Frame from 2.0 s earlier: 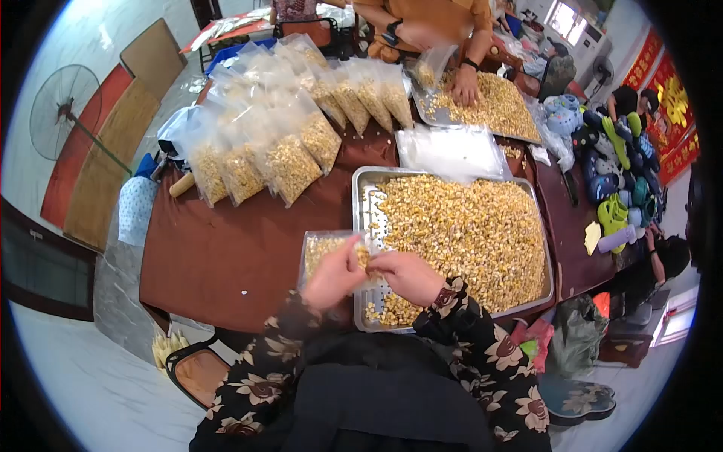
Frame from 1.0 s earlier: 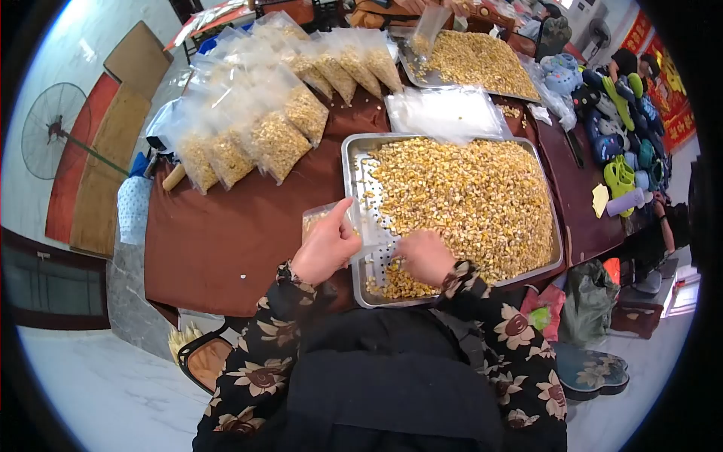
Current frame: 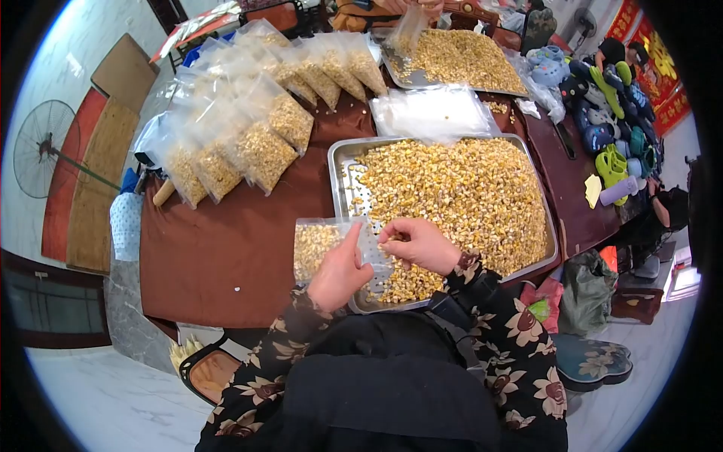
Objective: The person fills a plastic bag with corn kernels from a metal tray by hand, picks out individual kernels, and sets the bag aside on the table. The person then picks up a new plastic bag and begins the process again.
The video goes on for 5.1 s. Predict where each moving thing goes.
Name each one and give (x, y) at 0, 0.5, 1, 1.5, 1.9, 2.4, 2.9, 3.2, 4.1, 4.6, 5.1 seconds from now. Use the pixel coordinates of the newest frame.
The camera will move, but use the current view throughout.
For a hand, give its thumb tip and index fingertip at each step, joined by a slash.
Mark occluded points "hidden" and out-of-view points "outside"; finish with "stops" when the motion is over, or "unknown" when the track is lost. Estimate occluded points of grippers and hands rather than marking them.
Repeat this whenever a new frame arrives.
right hand: (385, 246)/(382, 247) (405, 230)/(399, 219) (415, 253)/(409, 248) (378, 242)/(371, 239) (394, 231)/(387, 229) (398, 280)/(390, 267) (399, 258)/(398, 255) (382, 243)/(377, 239) (392, 285)/(384, 280) (406, 256)/(399, 251) (406, 247)/(397, 229)

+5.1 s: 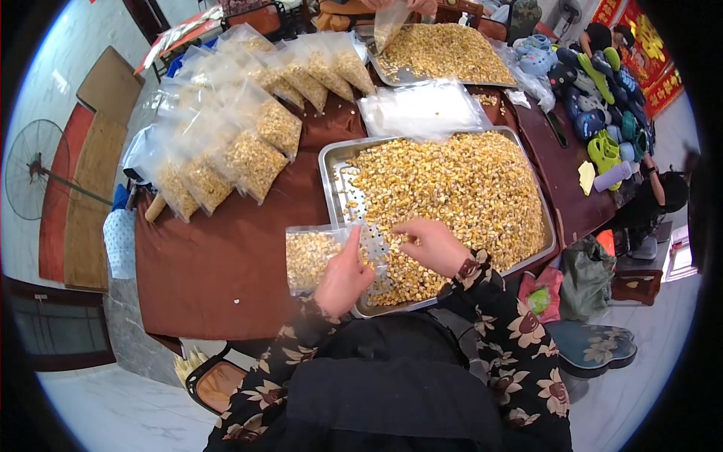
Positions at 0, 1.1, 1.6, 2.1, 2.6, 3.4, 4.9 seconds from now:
clear plastic bag of corn kernels: (317, 255) (318, 255) (319, 255) (319, 256) (318, 256) (299, 241) (331, 237)
left hand: (368, 270)/(357, 226) (368, 272)/(356, 228) (368, 271)/(357, 228) (369, 271)/(358, 227) (367, 271)/(356, 226) (290, 255)/(279, 210) (351, 253)/(345, 213)
right hand: (405, 250)/(394, 233) (375, 249)/(367, 241) (398, 282)/(388, 269) (399, 272)/(393, 262) (374, 244)/(366, 234) (396, 237)/(389, 239) (385, 231)/(381, 228)

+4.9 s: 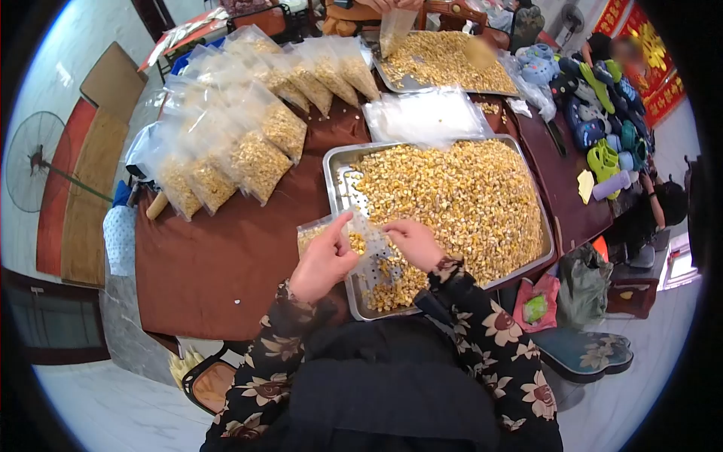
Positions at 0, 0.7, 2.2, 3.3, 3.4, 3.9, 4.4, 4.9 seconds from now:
clear plastic bag of corn kernels: (337, 240) (359, 247) (329, 250) (320, 246) (320, 247) (320, 248) (322, 263) (298, 259)
left hand: (356, 256)/(351, 216) (356, 257)/(357, 217) (362, 262)/(354, 219) (363, 264)/(354, 219) (363, 264)/(354, 219) (362, 265)/(354, 219) (296, 274)/(313, 241) (265, 265)/(260, 238)
right hand: (389, 234)/(384, 232) (386, 300)/(379, 298) (381, 235)/(373, 226) (409, 278)/(403, 276) (410, 266)/(404, 262) (372, 246)/(363, 240) (382, 237)/(372, 223) (310, 231)/(310, 226)

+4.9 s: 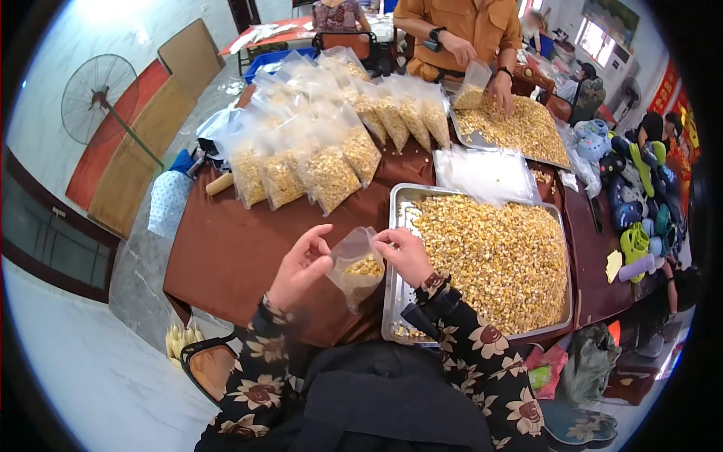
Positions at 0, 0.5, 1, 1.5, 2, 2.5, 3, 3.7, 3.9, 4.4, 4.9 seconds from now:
clear plastic bag of corn kernels: (357, 269) (360, 262) (353, 246) (356, 240) (283, 214) (201, 205) (209, 179) stops
left hand: (332, 264)/(333, 240) (342, 271)/(337, 264) (320, 244)/(320, 242) (330, 228)/(341, 231) (255, 211)/(264, 214) (179, 201)/(188, 205) (188, 179)/(198, 179) (211, 191)/(205, 192) (219, 190)/(213, 191) (268, 127)/(272, 129) (458, 162)/(453, 159)
right hand: (376, 247)/(375, 243) (382, 241)/(383, 241) (391, 230)/(390, 233) (392, 227)/(389, 232) (421, 254)/(415, 257) (446, 282)/(441, 284) (434, 286)/(431, 286) (444, 300)/(440, 300) (438, 300)/(437, 301) (476, 307)/(469, 322) (496, 324)/(484, 328)

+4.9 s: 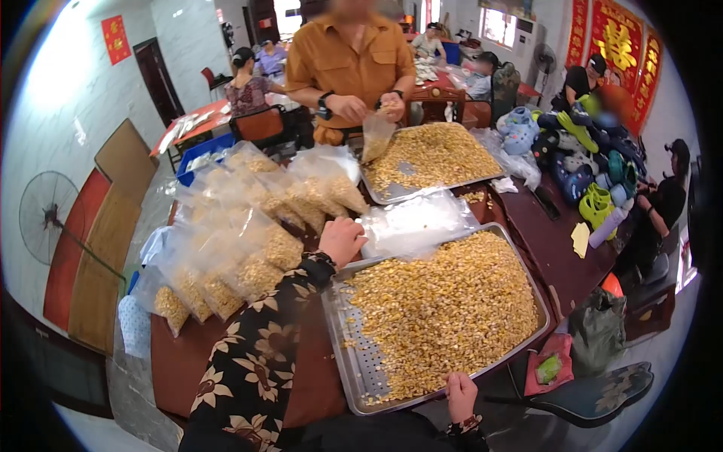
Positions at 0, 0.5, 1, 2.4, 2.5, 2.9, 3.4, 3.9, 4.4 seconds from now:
empty clear plastic bag: (416, 224) (425, 219) (442, 218) (436, 380) (403, 381) (304, 406) (325, 408) (391, 419) (424, 419)
left hand: (366, 239)/(361, 236) (418, 245)/(406, 231) (421, 222)/(414, 221) (401, 368)/(376, 383) (396, 384)/(374, 395) (328, 403)/(323, 400) (335, 400)/(332, 403) (375, 403)/(376, 412) (399, 404)/(396, 412)
right hand: (454, 373)/(445, 379) (482, 385)/(472, 388) (490, 375)/(481, 381) (404, 397)/(404, 358) (385, 412)/(376, 378) (325, 420)/(317, 401) (336, 410)/(324, 399) (383, 399)/(358, 398) (405, 396)/(375, 400)

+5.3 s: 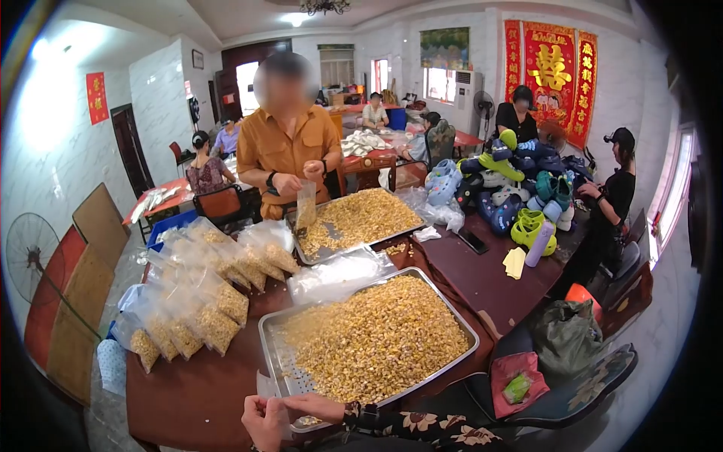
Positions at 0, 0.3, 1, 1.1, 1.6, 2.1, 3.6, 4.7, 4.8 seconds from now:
empty clear plastic bag: (272, 401) (264, 400) (264, 400) (264, 400) (249, 381) (246, 387) (247, 386) (236, 398) (230, 403)
left hand: (274, 400)/(272, 404) (265, 399)/(264, 406) (262, 395)/(261, 403) (263, 395)/(261, 400) (264, 391)/(260, 392) (255, 393)/(253, 396) (253, 393)/(250, 396) (250, 410)/(250, 408) (248, 412)/(248, 411)
right hand: (286, 401)/(275, 406) (277, 399)/(266, 405) (269, 396)/(261, 407) (271, 396)/(264, 404) (277, 381)/(268, 395) (273, 383)/(266, 401) (271, 390)/(259, 400) (259, 398)/(250, 403) (257, 400)/(249, 405)

